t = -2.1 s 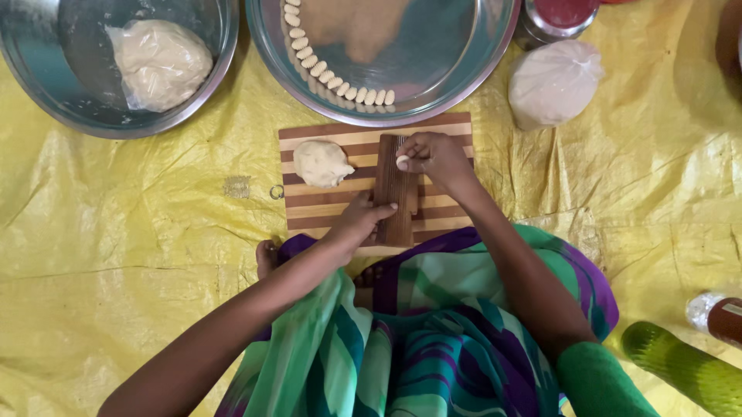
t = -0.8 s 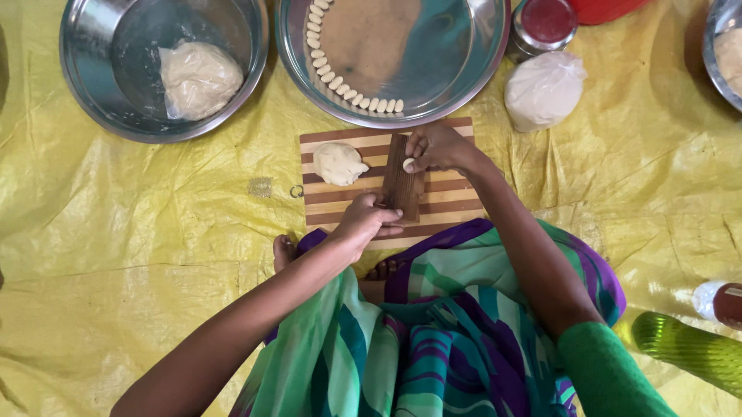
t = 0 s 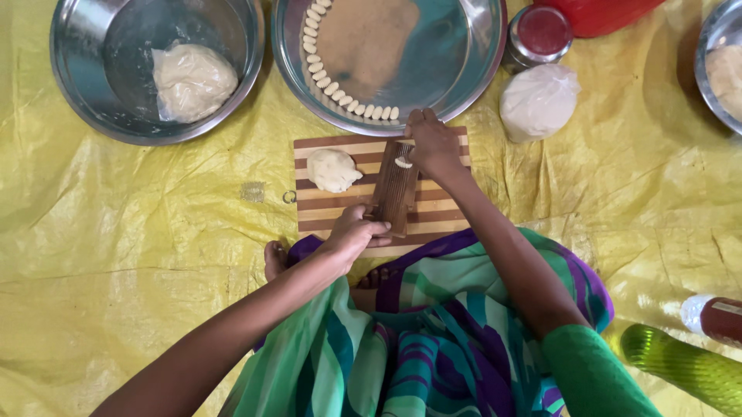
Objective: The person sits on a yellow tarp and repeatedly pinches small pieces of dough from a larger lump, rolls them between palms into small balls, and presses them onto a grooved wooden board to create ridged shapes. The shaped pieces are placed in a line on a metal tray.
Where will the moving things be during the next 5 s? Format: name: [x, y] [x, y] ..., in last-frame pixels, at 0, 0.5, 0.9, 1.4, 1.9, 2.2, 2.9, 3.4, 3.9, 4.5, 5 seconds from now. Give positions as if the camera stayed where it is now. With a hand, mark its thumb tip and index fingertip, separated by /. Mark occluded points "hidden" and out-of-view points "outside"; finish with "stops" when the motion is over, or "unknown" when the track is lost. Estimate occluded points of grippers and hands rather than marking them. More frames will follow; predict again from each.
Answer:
grooved wooden board: [395, 188] [392, 189] [392, 189] [390, 192] [391, 197] [378, 203] stops
small dough piece: [403, 162] [410, 151] [409, 147] [412, 147] [407, 104] [401, 111] [392, 113] stops
left hand: [387, 222]/[384, 211] [381, 225]/[381, 217] [376, 225]/[374, 212] [374, 231]/[373, 222] [364, 237]/[365, 227] [361, 236]/[365, 228] [324, 191]/[339, 176] [326, 206]/[327, 198] [321, 201]/[330, 182] [322, 200]/[337, 179] [319, 198]/[342, 175]
right hand: [407, 159]/[412, 134] [423, 142]/[421, 136] [425, 155]/[414, 138] [420, 146]/[416, 138] [417, 105]/[410, 97] [412, 110]/[405, 108] [375, 180]/[371, 172] [354, 186]/[351, 173] [357, 187]/[354, 183] stops

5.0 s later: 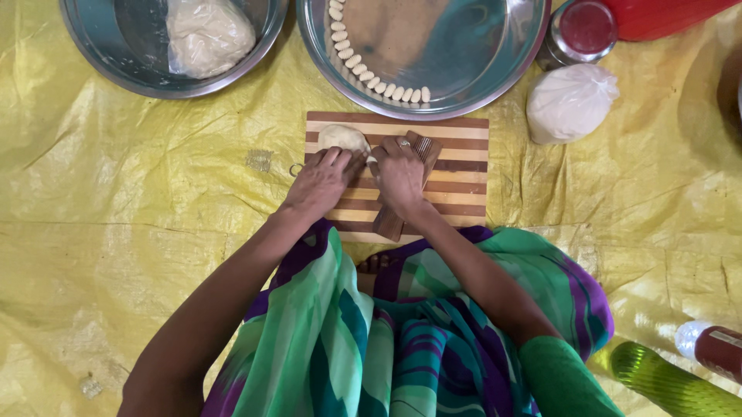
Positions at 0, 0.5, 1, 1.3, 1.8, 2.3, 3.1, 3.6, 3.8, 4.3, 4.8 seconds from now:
small dough piece: [371, 160] [371, 160] [374, 156] [377, 156] [390, 145] [377, 159] hidden hidden hidden hidden hidden
left hand: [335, 174]/[361, 153] [340, 174]/[362, 151] [343, 180]/[365, 152] [346, 178]/[370, 148] [351, 175]/[367, 156] [369, 117]/[395, 108] [352, 108]/[403, 75] [378, 110]/[396, 84] [354, 95]/[382, 66] [370, 102]/[398, 87] [355, 92]/[382, 70]
right hand: [375, 163]/[377, 158] [374, 163]/[379, 160] [377, 160]/[378, 156] [381, 161]/[381, 157] [405, 149]/[398, 144] [375, 167]/[386, 154] [417, 197]/[409, 109] [440, 193]/[434, 98] [435, 196]/[428, 99] [439, 181]/[435, 98] [432, 194]/[426, 100]

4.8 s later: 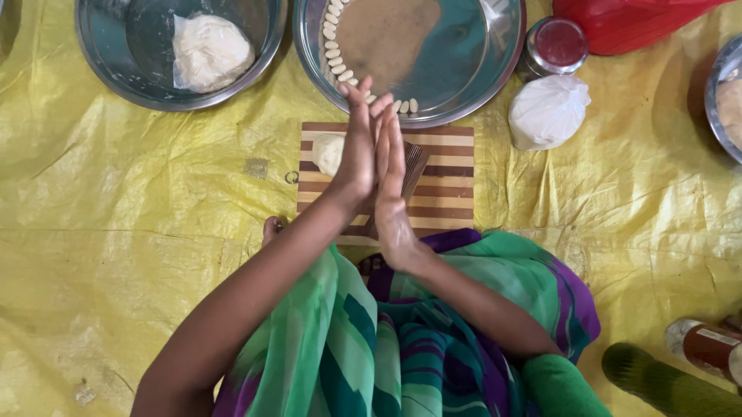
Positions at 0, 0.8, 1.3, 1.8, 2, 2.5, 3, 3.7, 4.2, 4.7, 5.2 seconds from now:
grooved wooden board: [406, 183] [406, 183] [406, 183] [406, 183] [406, 183] [406, 183] [392, 187] [394, 190] [398, 203] stops
small dough piece: hidden hidden hidden hidden hidden [356, 177] [402, 127] [417, 126] [429, 118] stops
left hand: [344, 101]/[370, 83] [351, 110]/[374, 90] [344, 102]/[370, 85] [349, 102]/[377, 84] [344, 99]/[369, 80] [288, 95]/[314, 83] [398, 227]/[374, 186] [399, 239]/[366, 204] [410, 239]/[374, 217] stops
right hand: [417, 194]/[411, 109] [418, 187]/[413, 109] [411, 192]/[411, 113] [450, 163]/[422, 108] [401, 190]/[405, 115] [365, 183]/[353, 151] [410, 126]/[402, 121] [411, 124]/[411, 116] [420, 119]/[417, 112] [424, 117]/[424, 114] [422, 124]/[421, 117]

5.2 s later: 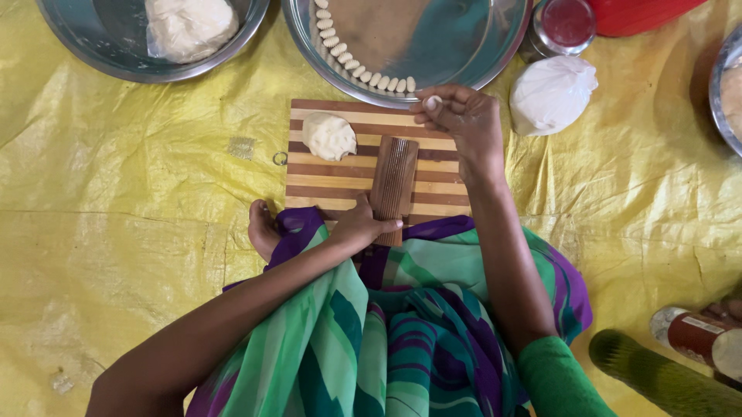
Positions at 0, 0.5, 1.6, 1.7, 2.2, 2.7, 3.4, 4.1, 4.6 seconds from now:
small dough piece: [434, 102] [432, 109] [397, 180] [398, 179] [396, 176] [398, 158] [406, 143] [428, 80] [420, 84]
left hand: [401, 223]/[367, 201] [400, 223]/[363, 198] [406, 217]/[377, 213] [406, 217]/[377, 213] [401, 219]/[373, 209] [398, 219]/[382, 205] [396, 219]/[376, 209] [371, 212]/[362, 201] [347, 192]/[343, 187]
right hand: [425, 104]/[424, 95] [421, 111]/[421, 104] [398, 184]/[399, 171] [396, 185]/[397, 171] [394, 183]/[404, 153] [407, 152]/[413, 129] [419, 149]/[404, 132] [435, 79]/[433, 72] [429, 80]/[424, 75]

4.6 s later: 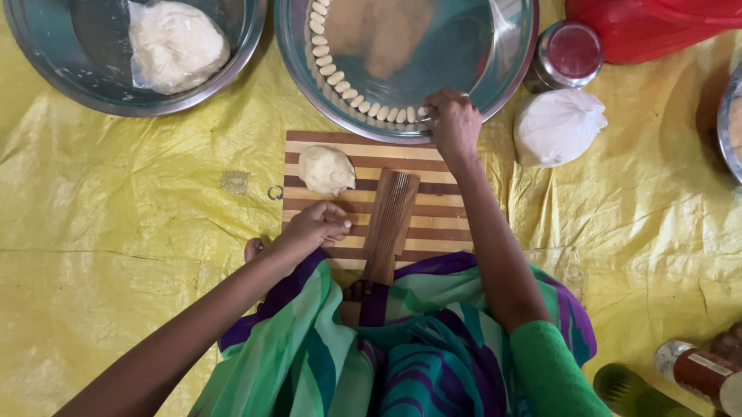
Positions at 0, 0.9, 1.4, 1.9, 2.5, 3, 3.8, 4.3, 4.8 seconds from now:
left hand: [347, 225]/[342, 218] [347, 223]/[342, 218] [347, 223]/[342, 218] [326, 194]/[330, 184] [330, 205]/[347, 174] [321, 196]/[347, 167] [314, 196]/[346, 167] [327, 199]/[345, 168] [319, 197]/[343, 166]
right hand: [431, 108]/[426, 103] [427, 111]/[428, 99] [435, 115]/[425, 110] [402, 127]/[394, 123] [356, 193]/[355, 180] [353, 191]/[356, 184] [354, 190]/[357, 184] [360, 193]/[359, 189] [356, 196]/[355, 187]

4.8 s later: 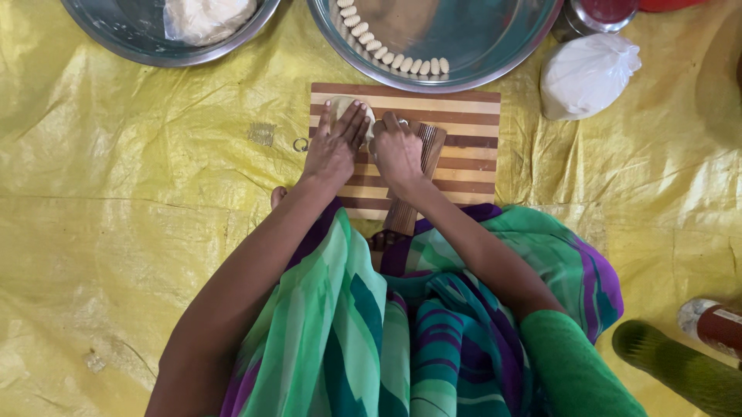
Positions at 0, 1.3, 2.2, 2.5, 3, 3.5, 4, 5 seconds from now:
small dough piece: hidden [383, 125] [400, 129] [356, 114] [289, 105] [308, 84] hidden hidden
left hand: [344, 145]/[367, 114] [361, 158]/[370, 124] [397, 117]/[404, 119] [360, 121]/[369, 117] [288, 102]/[302, 93] [316, 84]/[326, 75] [389, 89]/[417, 61] [424, 57]/[425, 5]
right hand: [380, 143]/[379, 134] [388, 115]/[384, 121] [405, 130]/[402, 118] [396, 134]/[396, 131] [365, 155]/[358, 127] [380, 133]/[369, 117] [415, 177]/[402, 87] [516, 142]/[486, 65]

